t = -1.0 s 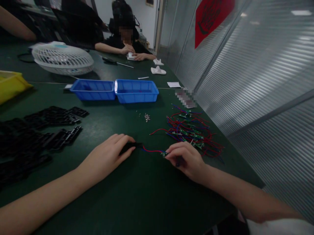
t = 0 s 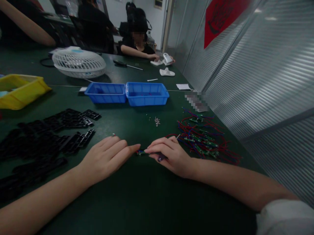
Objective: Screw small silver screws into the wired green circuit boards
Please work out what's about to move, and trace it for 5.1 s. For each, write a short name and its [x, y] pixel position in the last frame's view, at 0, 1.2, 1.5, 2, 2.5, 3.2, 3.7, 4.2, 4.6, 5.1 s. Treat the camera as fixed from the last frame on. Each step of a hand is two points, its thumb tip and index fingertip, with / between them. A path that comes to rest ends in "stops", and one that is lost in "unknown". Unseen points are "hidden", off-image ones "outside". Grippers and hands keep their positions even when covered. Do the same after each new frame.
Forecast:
green circuit board with red and blue wires: [141, 152] [143, 152] [142, 154] [145, 153] [147, 155] [148, 157] [146, 152] stops
black plastic holder: [140, 153] [141, 154] [140, 156] [144, 155] [145, 157] [145, 160] [146, 154] [144, 153] [147, 154] [148, 154]
left hand: [130, 151]/[138, 146] [137, 158]/[137, 156] [141, 158]/[139, 156] [140, 159]/[137, 158] [144, 162]/[139, 162] [145, 163]/[141, 163] [142, 158]/[140, 154] [143, 158]/[139, 155] stops

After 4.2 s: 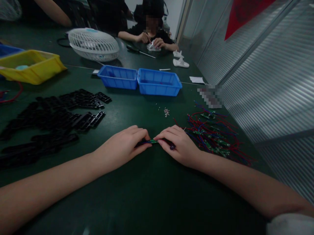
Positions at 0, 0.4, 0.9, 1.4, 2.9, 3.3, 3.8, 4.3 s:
green circuit board with red and blue wires: [153, 141] [154, 142] [155, 142] [155, 143] [150, 151] [151, 149] [153, 145] [155, 143]
black plastic holder: [150, 143] [153, 144] [154, 144] [152, 144] [149, 152] [151, 149] [152, 146] [155, 144]
left hand: [150, 146]/[147, 143] [150, 146]/[147, 144] [150, 146]/[147, 144] [153, 147]/[150, 147] [163, 105]/[159, 104] [161, 106]/[160, 105] [164, 109]/[163, 108] [164, 110]/[162, 110]
right hand: [160, 143]/[156, 140] [160, 142]/[157, 142] [158, 145]/[157, 141] [159, 147]/[158, 141] [160, 152]/[159, 146] [161, 146]/[158, 141] [165, 146]/[160, 140] [209, 102]/[228, 94]

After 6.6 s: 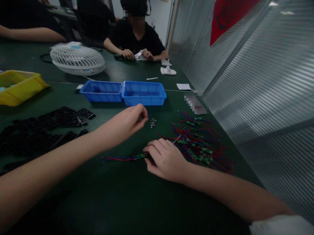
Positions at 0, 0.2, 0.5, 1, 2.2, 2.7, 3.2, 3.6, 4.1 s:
small purple-handled screwdriver: [166, 152] [167, 152] [165, 154] [165, 154] [164, 152] [164, 153] [164, 153] [164, 154] [159, 154]
small silver screw: [147, 119] [137, 139] [140, 149] [140, 152] hidden hidden hidden hidden hidden
left hand: [146, 121]/[144, 120] [135, 142]/[136, 140] [135, 149]/[137, 149] [138, 155]/[136, 148] [135, 161]/[140, 160] [139, 165]/[141, 166] [136, 162]/[138, 156] [135, 161]/[137, 160] [137, 161]/[138, 159]
right hand: [147, 160]/[146, 152] [150, 159]/[150, 156] [151, 162]/[151, 158] [148, 161]/[146, 154] [147, 159]/[149, 157] [147, 159]/[148, 157] [146, 159]/[148, 157] [146, 160]/[148, 157] [156, 153]/[148, 149]

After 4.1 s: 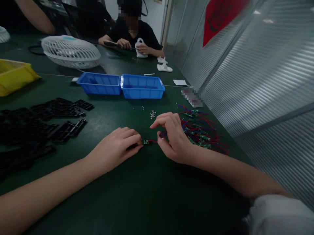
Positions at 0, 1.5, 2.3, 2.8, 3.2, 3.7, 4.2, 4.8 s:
small purple-handled screwdriver: [164, 134] hidden [145, 133] [149, 123] [148, 121] [152, 123] [154, 125] [148, 122]
right hand: [161, 134]/[153, 129] [148, 112]/[156, 125] [142, 111]/[145, 127] [147, 115]/[152, 117] [157, 114]/[149, 115] [158, 115]/[158, 115] [153, 114]/[160, 119] [154, 115]/[149, 114]

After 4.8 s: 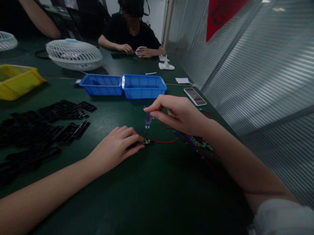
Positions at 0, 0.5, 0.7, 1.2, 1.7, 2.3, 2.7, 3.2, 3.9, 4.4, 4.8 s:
small purple-handled screwdriver: [148, 123] [155, 124] [156, 125] [150, 126] [152, 125] [152, 125] [147, 125] [155, 127] [146, 126] [152, 128] [152, 129]
right hand: [154, 116]/[149, 115] [152, 113]/[161, 117] [155, 113]/[161, 119] [151, 120]/[152, 117] [152, 116]/[159, 118] [155, 114]/[146, 115] [153, 119]/[149, 116] [151, 114]/[160, 118] [152, 122]/[149, 119] [148, 118]/[156, 116] [153, 123]/[144, 120]

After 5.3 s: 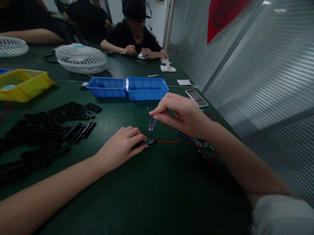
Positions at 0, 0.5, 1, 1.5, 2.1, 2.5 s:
small purple-handled screwdriver: [152, 125] [159, 128] [151, 126] [156, 125] [154, 125] [152, 123]
right hand: [159, 118]/[156, 117] [155, 117]/[163, 123] [156, 121]/[152, 117] [156, 117]/[158, 116] [158, 118]/[150, 114] [159, 114]/[155, 113]

